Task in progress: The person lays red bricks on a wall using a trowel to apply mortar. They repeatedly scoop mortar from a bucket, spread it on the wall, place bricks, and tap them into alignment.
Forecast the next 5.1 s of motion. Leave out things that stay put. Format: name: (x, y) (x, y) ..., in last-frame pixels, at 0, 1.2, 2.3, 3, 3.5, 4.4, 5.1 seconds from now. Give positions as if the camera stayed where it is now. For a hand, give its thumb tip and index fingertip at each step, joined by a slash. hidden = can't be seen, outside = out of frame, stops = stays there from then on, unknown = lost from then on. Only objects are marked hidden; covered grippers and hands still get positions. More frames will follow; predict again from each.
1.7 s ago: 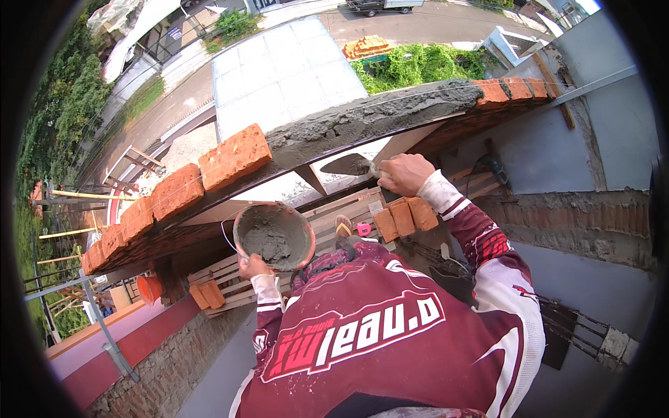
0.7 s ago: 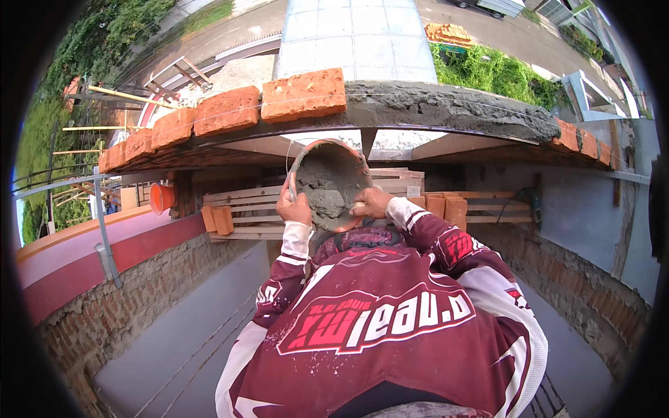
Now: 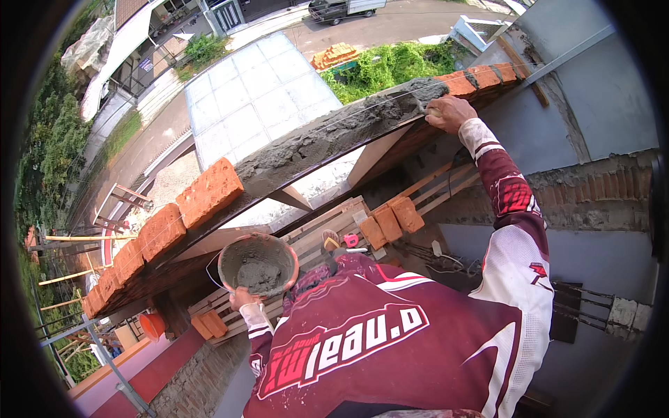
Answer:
orange mortar bucket: (258, 266) (260, 263) (255, 265) (266, 249) (299, 248) (360, 218) (363, 225)
trowel with wooden handle: (418, 106) (356, 123) (423, 135) (279, 208) (317, 244) (360, 228) (379, 229)
left hand: (243, 288)/(240, 287) (244, 286)/(241, 286) (239, 287)/(239, 287) (251, 266)/(252, 267) (275, 249)/(273, 238) (332, 201)/(346, 178) (343, 208)/(335, 209)
right hand: (431, 118)/(433, 110) (360, 132)/(361, 125) (429, 140)/(417, 144) (283, 221)/(285, 228) (322, 257)/(326, 251) (361, 244)/(367, 240) (359, 243)/(371, 239)

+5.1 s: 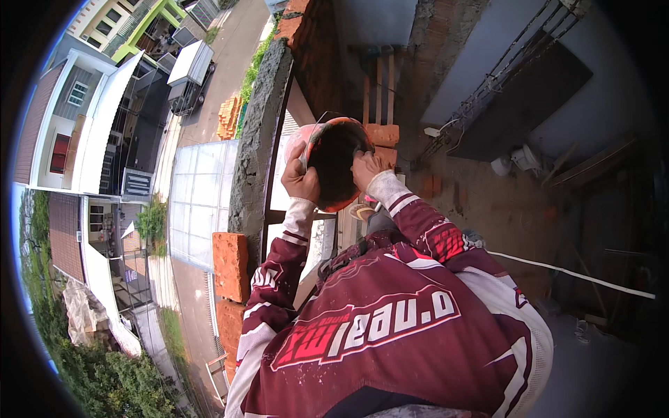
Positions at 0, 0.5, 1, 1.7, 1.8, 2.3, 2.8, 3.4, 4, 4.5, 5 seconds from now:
orange mortar bucket: (330, 163) (332, 167) (336, 152) (334, 158) (331, 166) (347, 201) (340, 171) (326, 133) (323, 139) (320, 139) (321, 147)
trowel with wooden handle: (354, 157) (340, 191) (362, 169) (346, 161) (342, 141) (280, 41) (342, 115) (330, 121) (330, 144) (351, 134) (340, 176)
left hand: (306, 170)/(302, 175) (297, 173)/(300, 153) (310, 156)/(312, 155) (308, 175)/(305, 174) (310, 183)/(309, 183) (321, 222)/(324, 223) (319, 187)/(311, 182) (291, 146)/(284, 130) (288, 144)/(283, 125) (299, 146)/(297, 154) (280, 159)/(282, 142)
right hand: (354, 181)/(359, 169) (338, 200)/(342, 203) (359, 172)/(365, 170) (350, 163)/(360, 175) (345, 145)/(356, 156) (281, 38)/(274, 45) (352, 107)/(347, 123) (340, 139)/(342, 135) (348, 159)/(348, 154) (353, 159)/(353, 148) (337, 179)/(337, 183)

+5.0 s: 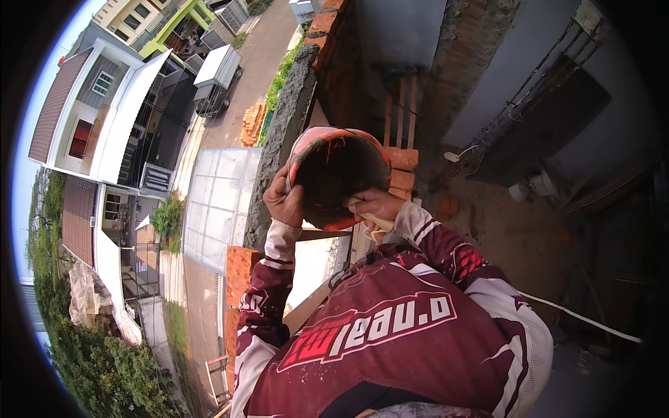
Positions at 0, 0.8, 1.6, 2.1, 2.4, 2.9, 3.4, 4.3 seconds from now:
orange mortar bucket: (338, 177) (346, 176) (350, 164) (357, 172) (349, 182) (357, 222) (355, 201) (343, 176)
trowel with wooden handle: (355, 204) (363, 210) (375, 197) (364, 199) (365, 164) (308, 43) (350, 103) (360, 203)
left hand: (298, 185)/(300, 170) (317, 173)/(312, 179) (326, 164)/(320, 176) (323, 174)/(321, 159) (325, 192)/(324, 196) (335, 239)/(334, 241) (332, 216)/(330, 217) (320, 182)/(322, 179)
right hand: (352, 207)/(352, 210) (359, 207)/(358, 212) (372, 197)/(370, 199) (370, 200)/(368, 209) (372, 166)/(373, 175) (311, 43)/(305, 49) (370, 100)/(357, 113) (363, 211)/(363, 206)

